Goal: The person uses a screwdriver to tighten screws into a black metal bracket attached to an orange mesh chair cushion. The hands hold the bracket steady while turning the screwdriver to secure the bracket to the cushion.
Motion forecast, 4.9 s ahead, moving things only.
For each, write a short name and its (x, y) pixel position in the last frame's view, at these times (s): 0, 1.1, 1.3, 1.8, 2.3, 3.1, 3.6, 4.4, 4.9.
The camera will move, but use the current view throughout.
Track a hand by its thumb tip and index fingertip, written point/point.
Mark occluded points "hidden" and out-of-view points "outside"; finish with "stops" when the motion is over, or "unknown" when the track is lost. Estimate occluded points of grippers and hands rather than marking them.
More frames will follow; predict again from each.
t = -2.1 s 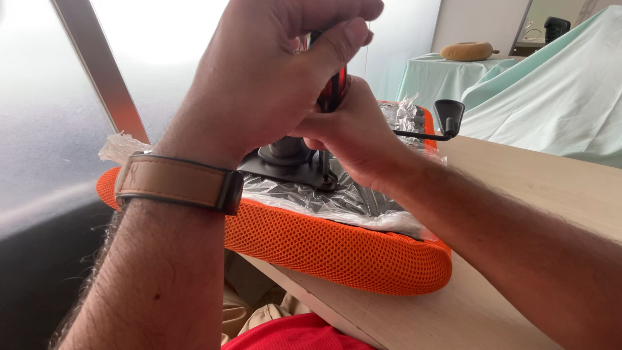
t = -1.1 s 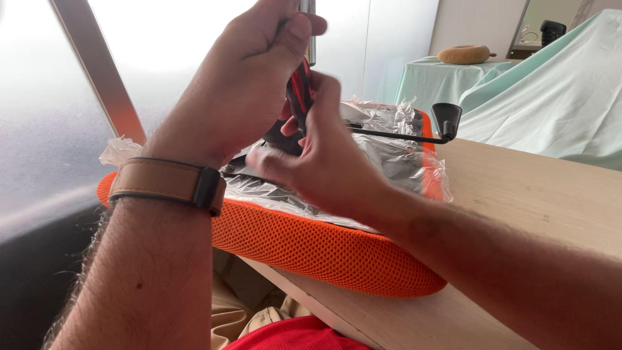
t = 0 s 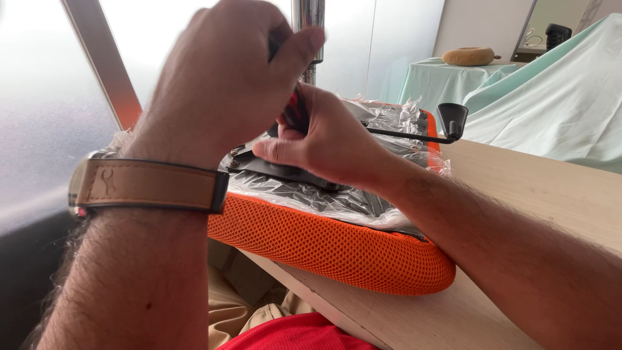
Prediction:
red and black screwdriver: (295, 111) (310, 96) (296, 96) (322, 88) (305, 118) (309, 93) (308, 90) (316, 93) (321, 100)
left hand: (307, 44)/(280, 65) (312, 36)/(321, 8) (301, 20)/(278, 11) (330, 19)/(344, 5) (316, 1)/(311, 6) (314, 12)/(307, 22) (317, 20)/(320, 26) (326, 14)/(302, 8) (358, 30)/(379, 7)
right hand: (259, 154)/(288, 135) (267, 136)/(285, 114) (262, 135)/(289, 72) (279, 122)/(301, 105) (259, 149)/(264, 98) (269, 139)/(285, 110) (260, 141)/(296, 79) (280, 120)/(300, 66) (275, 140)/(290, 122)

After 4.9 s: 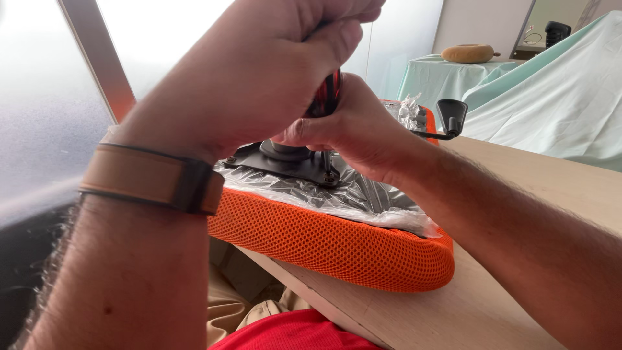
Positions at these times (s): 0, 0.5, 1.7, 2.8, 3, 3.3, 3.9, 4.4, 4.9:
red and black screwdriver: (328, 94) (303, 27) (343, 83) (312, 19) (332, 105) (325, 148) (352, 72) (360, 59) (320, 112)
left hand: (368, 21)/outside (348, 9)/outside (363, 27)/(345, 16) (343, 14)/(308, 5) (339, 24)/(336, 32) (364, 11)/(339, 1) (358, 11)/(347, 24) (354, 26)/(347, 28) (341, 15)/(318, 8)
right hand: (279, 134)/(294, 117) (254, 161)/(297, 82) (288, 118)/(297, 105) (261, 150)/(310, 65) (286, 128)/(299, 71) (287, 106)/(289, 88) (295, 109)/(311, 107) (296, 99)/(308, 86) (273, 143)/(309, 69)

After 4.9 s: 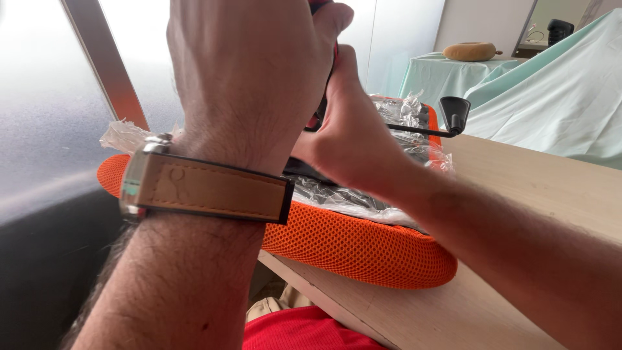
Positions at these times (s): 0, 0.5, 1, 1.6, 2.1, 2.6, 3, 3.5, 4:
red and black screwdriver: (320, 109) (326, 153) (325, 156) (320, 81) (315, 9) (333, 141) (319, 108) (323, 154) (328, 163)
left hand: (343, 8)/(319, 1) (340, 3)/(332, 13) (390, 31)/(394, 22) (368, 9)/outside (332, 10)/(314, 10) (378, 12)/(357, 12) (359, 3)/(329, 7) outside/(332, 11) (404, 17)/(387, 19)
right hand: (272, 140)/(309, 65) (271, 119)/(294, 47) (286, 107)/(292, 108) (267, 139)/(285, 47) (248, 140)/(304, 23) (303, 73)/(308, 74) (268, 136)/(321, 42) (276, 108)/(316, 50) (309, 81)/(305, 66)

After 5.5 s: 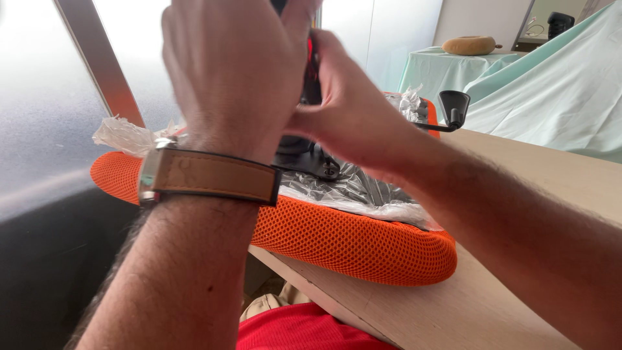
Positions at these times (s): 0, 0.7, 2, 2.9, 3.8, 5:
red and black screwdriver: (311, 78) (326, 92) (331, 144) (318, 124) (326, 149) (323, 146)
left hand: outside/(281, 1) outside (385, 24)/(372, 25) outside outside (345, 23)/(315, 16)
right hand: (265, 124)/(284, 49) (269, 119)/(287, 47) (316, 69)/(308, 55) (302, 99)/(293, 73) (301, 118)/(307, 86) (303, 106)/(320, 86)

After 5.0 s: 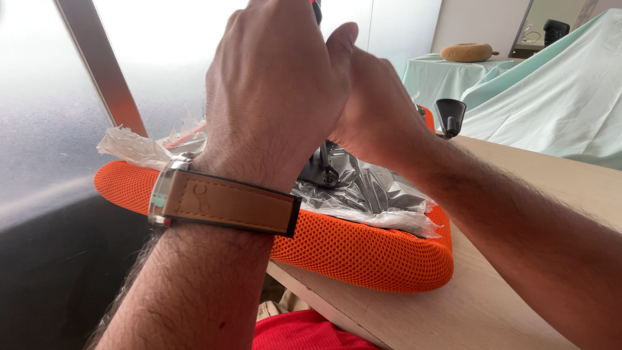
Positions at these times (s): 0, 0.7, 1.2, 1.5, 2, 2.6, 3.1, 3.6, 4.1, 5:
red and black screwdriver: (324, 154) (320, 147) (320, 136) (321, 154) (325, 146) (325, 138) (323, 152) (324, 147) (313, 108) (321, 145)
left hand: (345, 35)/(315, 29) (320, 58)/(303, 7) (332, 46)/(316, 33) (324, 47)/(282, 35) (330, 51)/(328, 39) (327, 55)/(313, 57) (338, 45)/(299, 48) (346, 47)/(316, 36) (316, 46)/(289, 39) (334, 55)/(305, 64)
right hand: (304, 114)/(320, 95) (305, 126)/(307, 93) (317, 123)/(297, 105) (296, 127)/(307, 105) (311, 132)/(298, 126) (319, 121)/(300, 108) (296, 139)/(295, 97) (306, 133)/(311, 111) (311, 121)/(292, 98) (299, 115)/(323, 103)

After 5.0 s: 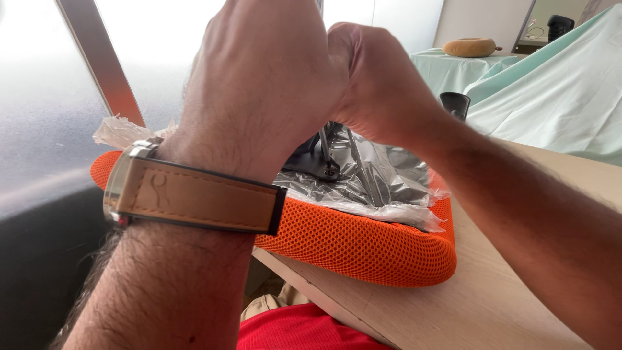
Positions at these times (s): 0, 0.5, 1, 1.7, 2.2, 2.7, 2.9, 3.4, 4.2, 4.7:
red and black screwdriver: (323, 138) (327, 105) (321, 138) (323, 138) (323, 136) (323, 136) (318, 136) (306, 100) (316, 113) (305, 102)
left hand: (338, 42)/(307, 51) (320, 39)/(303, 44) (340, 18)/(312, 28) (326, 16)/(304, 30) (345, 25)/(307, 26) (323, 58)/(300, 41) (338, 31)/(300, 37) (302, 24)/(292, 39) (324, 17)/outside (295, 56)/(289, 21)
right hand: (300, 106)/(325, 93) (314, 123)/(299, 103) (310, 108)/(294, 110) (302, 124)/(288, 85) (305, 118)/(314, 91) (313, 125)/(298, 96) (297, 118)/(303, 97) (300, 126)/(295, 102) (294, 126)/(294, 94) (297, 129)/(281, 116)

